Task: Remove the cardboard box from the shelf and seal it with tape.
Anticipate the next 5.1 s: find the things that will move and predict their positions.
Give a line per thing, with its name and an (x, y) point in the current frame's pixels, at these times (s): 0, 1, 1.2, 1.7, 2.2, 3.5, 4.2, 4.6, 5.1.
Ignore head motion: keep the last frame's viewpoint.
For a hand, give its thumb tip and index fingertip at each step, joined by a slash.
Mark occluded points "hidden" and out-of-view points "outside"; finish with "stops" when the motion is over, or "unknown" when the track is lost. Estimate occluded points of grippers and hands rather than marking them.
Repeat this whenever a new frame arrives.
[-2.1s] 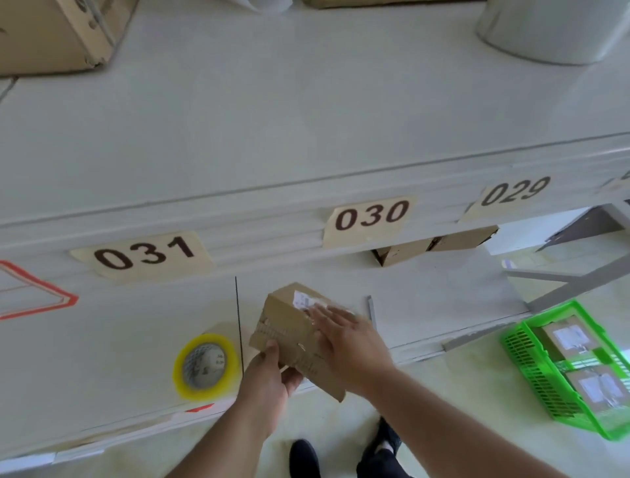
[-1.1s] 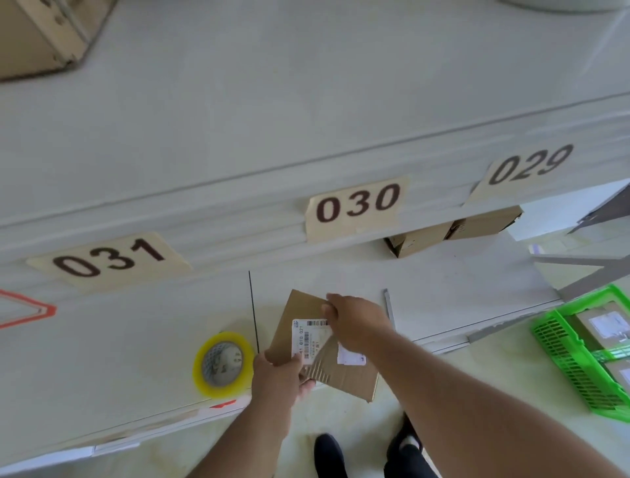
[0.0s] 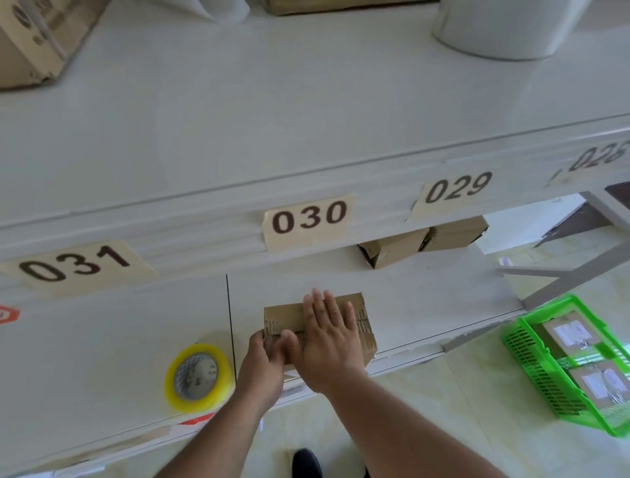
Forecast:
small cardboard box: (317, 333) (303, 334) stops
yellow tape roll: (198, 377) (197, 374) (207, 367) (232, 352) (262, 366) (282, 387) (280, 367) (305, 369) (316, 387)
left hand: (281, 334)/(274, 330) (219, 413)/(213, 398) (198, 352)/(210, 365) (215, 369)/(199, 321) (248, 361)/(249, 333) (246, 377)/(250, 376) (234, 350)/(238, 366) (233, 367)/(238, 369) (216, 359)/(231, 376)
right hand: (288, 326)/(312, 292) (354, 343)/(356, 320) (304, 353)/(295, 350) (230, 380)/(258, 380) (258, 380)/(295, 376) (306, 397)/(300, 388) (263, 359)/(318, 351) (277, 352)/(334, 350) (280, 380)/(333, 361)

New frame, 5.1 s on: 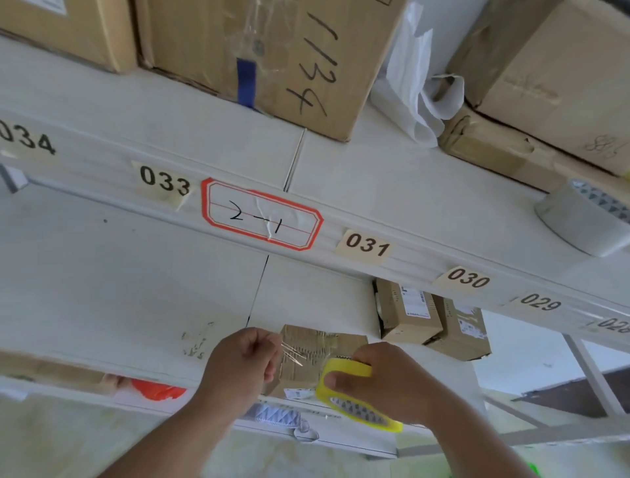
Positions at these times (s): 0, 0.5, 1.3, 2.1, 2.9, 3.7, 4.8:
yellow tape roll: (358, 394) (428, 372) (408, 364) (402, 373) (401, 380) (400, 386) (330, 339)
left hand: (273, 339)/(276, 358) (270, 333)/(277, 347) (264, 339)/(271, 353) (270, 345)/(277, 352) (295, 368)/(295, 341) (357, 412)/(352, 360) (293, 359)/(290, 310)
right hand: (324, 377)/(363, 386) (393, 345)/(429, 364) (380, 347)/(412, 363) (373, 354)/(404, 373) (372, 355)/(399, 375) (372, 355)/(399, 377) (300, 313)/(327, 327)

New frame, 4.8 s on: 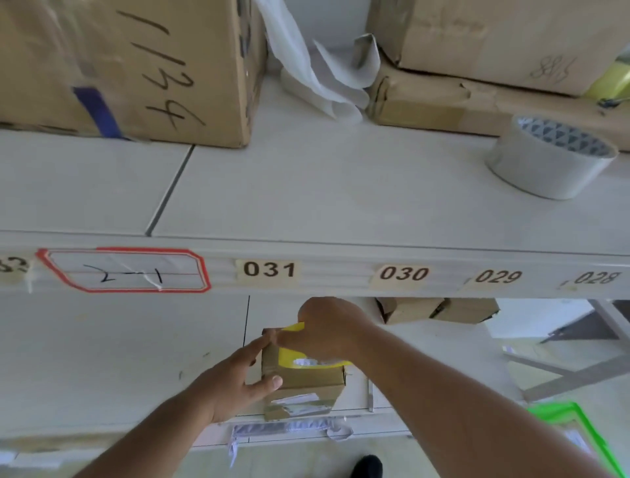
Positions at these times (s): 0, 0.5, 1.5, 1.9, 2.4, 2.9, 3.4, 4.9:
small cardboard box: (303, 376) (305, 365) (343, 377) (302, 393) (304, 385) (304, 386) (298, 385) (290, 353)
yellow tape roll: (313, 350) (401, 358) (390, 351) (316, 377) (397, 386) (396, 397) (396, 401) (384, 346)
left hand: (282, 379)/(273, 327) (282, 378)/(273, 327) (336, 383)/(340, 330) (271, 401)/(275, 357) (269, 398)/(271, 353) (269, 399)/(272, 353) (345, 454)/(336, 388) (278, 359)/(270, 318)
right hand: (274, 332)/(310, 337) (357, 341)/(396, 346) (357, 326)/(373, 328) (279, 365)/(310, 364) (358, 375)/(396, 378) (355, 381)/(395, 389) (353, 381)/(393, 389) (336, 323)/(359, 322)

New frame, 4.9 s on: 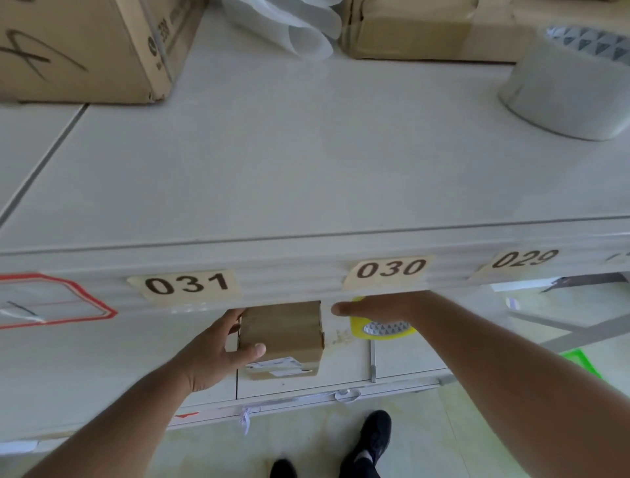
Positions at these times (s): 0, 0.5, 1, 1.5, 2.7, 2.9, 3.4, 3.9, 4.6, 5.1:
small cardboard box: (282, 338) (285, 335) (326, 361) (280, 366) (337, 371) (336, 372) (321, 364) (306, 368) (307, 374) (308, 374)
yellow tape roll: (383, 321) (371, 335) (393, 341) (289, 359) (297, 352) (295, 348) (273, 353) (266, 360) (267, 369) (265, 369)
slim silver utility knife: (373, 359) (373, 359) (373, 359) (373, 359) (375, 337) (362, 358) (321, 374) (342, 345) (318, 350) (313, 346)
left hand: (267, 347)/(257, 303) (270, 347)/(258, 294) (320, 372)/(326, 299) (237, 353)/(218, 346) (303, 345)/(282, 358) (301, 335)/(291, 343) (283, 343)/(281, 343) (294, 332)/(299, 320) (300, 336)/(297, 337) (300, 337)/(297, 337)
right hand: (328, 303)/(355, 297) (323, 318)/(360, 322) (365, 301)/(397, 320) (279, 312)/(294, 322) (367, 351)/(371, 356) (341, 382)/(336, 385) (291, 373)/(293, 393) (343, 356)/(335, 368) (329, 353)/(329, 367) (328, 352)/(325, 368)

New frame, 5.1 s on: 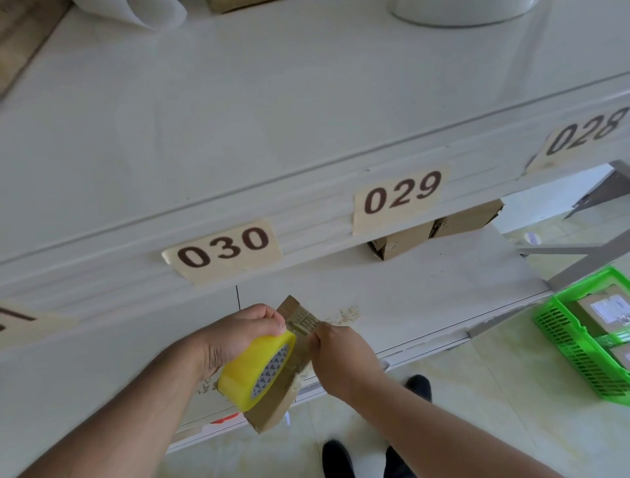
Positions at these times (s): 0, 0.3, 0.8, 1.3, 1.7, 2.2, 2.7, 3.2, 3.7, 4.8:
small cardboard box: (285, 367) (288, 363) (280, 366) (282, 360) (269, 365) (257, 361) (248, 362) stops
yellow tape roll: (256, 369) (253, 370) (248, 375) (243, 371) (211, 356) (164, 373) (213, 370) (258, 389) (274, 375) (283, 409)
slim silver utility knife: (309, 333) (336, 315) (373, 299) stops
left hand: (284, 329)/(286, 328) (276, 334)/(281, 327) (257, 337)/(268, 323) (236, 330)/(247, 323) (172, 340)/(182, 332) (110, 366)/(122, 354) (146, 349)/(170, 335) (223, 373)/(188, 345) (231, 343)/(239, 341) (233, 345)/(243, 347)
right hand: (323, 336)/(323, 352) (355, 321)/(352, 340) (287, 319)/(304, 313) (294, 338)/(313, 309) (265, 412)/(289, 370) (237, 411)/(262, 342) (231, 353)/(247, 337) (242, 364)/(230, 349) (256, 387)/(293, 396) (259, 375)/(242, 379)

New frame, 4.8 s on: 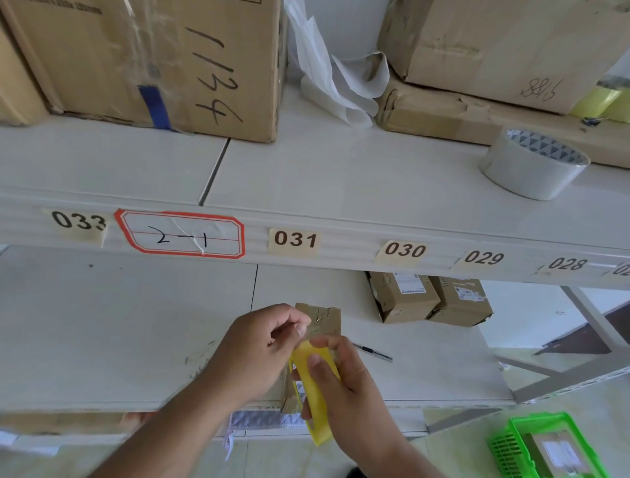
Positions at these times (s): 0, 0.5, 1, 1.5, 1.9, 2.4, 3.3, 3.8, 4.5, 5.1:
small cardboard box: (317, 335) (317, 335) (317, 335) (317, 335) (317, 335) (317, 335) (315, 350) (327, 344) (319, 359) (350, 332)
yellow tape roll: (315, 389) (324, 388) (331, 395) (328, 397) (308, 389) (264, 369) (202, 351) stops
left hand: (299, 325)/(311, 327) (309, 346)/(318, 328) (323, 336)/(324, 326) (313, 338)/(317, 350) (286, 335)/(280, 338) (263, 349)/(277, 361) (294, 370)/(281, 349) (277, 351)/(277, 360) (273, 353)/(269, 368) (313, 330)/(321, 342)
right hand: (312, 353)/(307, 349) (318, 348)/(316, 343) (321, 357)/(317, 350) (320, 367)/(318, 354) (304, 392)/(314, 346) (280, 338)/(274, 365) (303, 405)/(299, 424) (288, 393)/(292, 366) (345, 333)/(333, 337) (323, 379)/(316, 346)

